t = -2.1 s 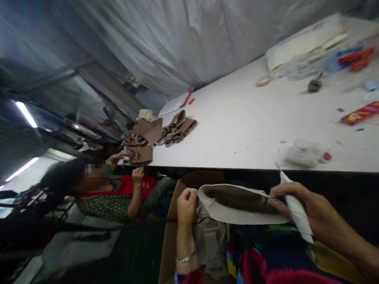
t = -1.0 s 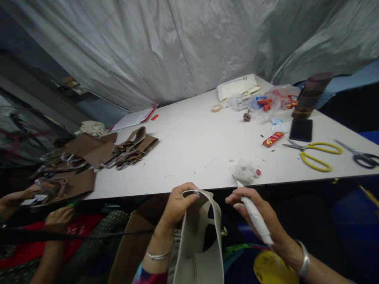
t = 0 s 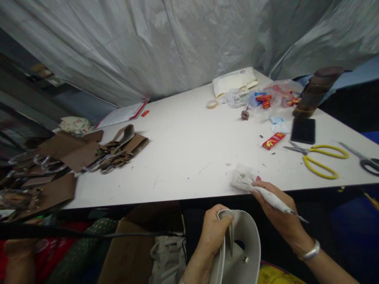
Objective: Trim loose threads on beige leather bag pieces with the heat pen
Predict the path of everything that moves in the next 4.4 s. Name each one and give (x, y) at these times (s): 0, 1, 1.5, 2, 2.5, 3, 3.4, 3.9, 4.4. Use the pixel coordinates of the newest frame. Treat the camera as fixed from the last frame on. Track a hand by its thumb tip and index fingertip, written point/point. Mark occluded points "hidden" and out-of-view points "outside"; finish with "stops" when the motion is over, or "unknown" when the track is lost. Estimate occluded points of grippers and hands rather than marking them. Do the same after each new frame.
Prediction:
beige leather bag: (238, 248) (242, 269) (249, 268) (243, 256) (236, 253) (234, 260) (235, 263) (237, 266) (234, 268)
white wrapped heat pen: (275, 201) (271, 201) (262, 200) (285, 202) (273, 201) (278, 202) (265, 200) (251, 196) (262, 232)
left hand: (232, 216)/(231, 217) (247, 228)/(243, 226) (250, 231)/(248, 231) (241, 222)/(237, 223) (233, 215)/(226, 214) (233, 216)/(227, 215) (232, 220)/(228, 217) (234, 220)/(229, 218) (228, 217)/(224, 216)
right hand: (253, 192)/(252, 187) (252, 201)/(252, 210) (246, 204)/(253, 215) (262, 197)/(258, 202) (254, 191)/(252, 189) (254, 191)/(253, 188) (244, 201)/(245, 207) (234, 200)/(239, 209) (236, 228)/(237, 230)

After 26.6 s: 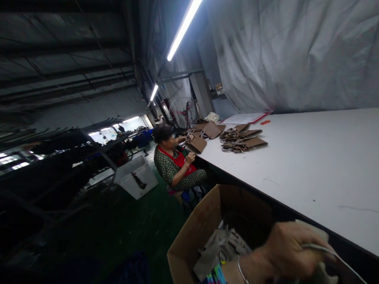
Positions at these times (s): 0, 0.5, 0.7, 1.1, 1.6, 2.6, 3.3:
beige leather bag: (329, 260) (354, 280) outside outside outside outside outside
left hand: (335, 261)/(327, 260) (372, 261)/(357, 255) outside outside outside outside outside

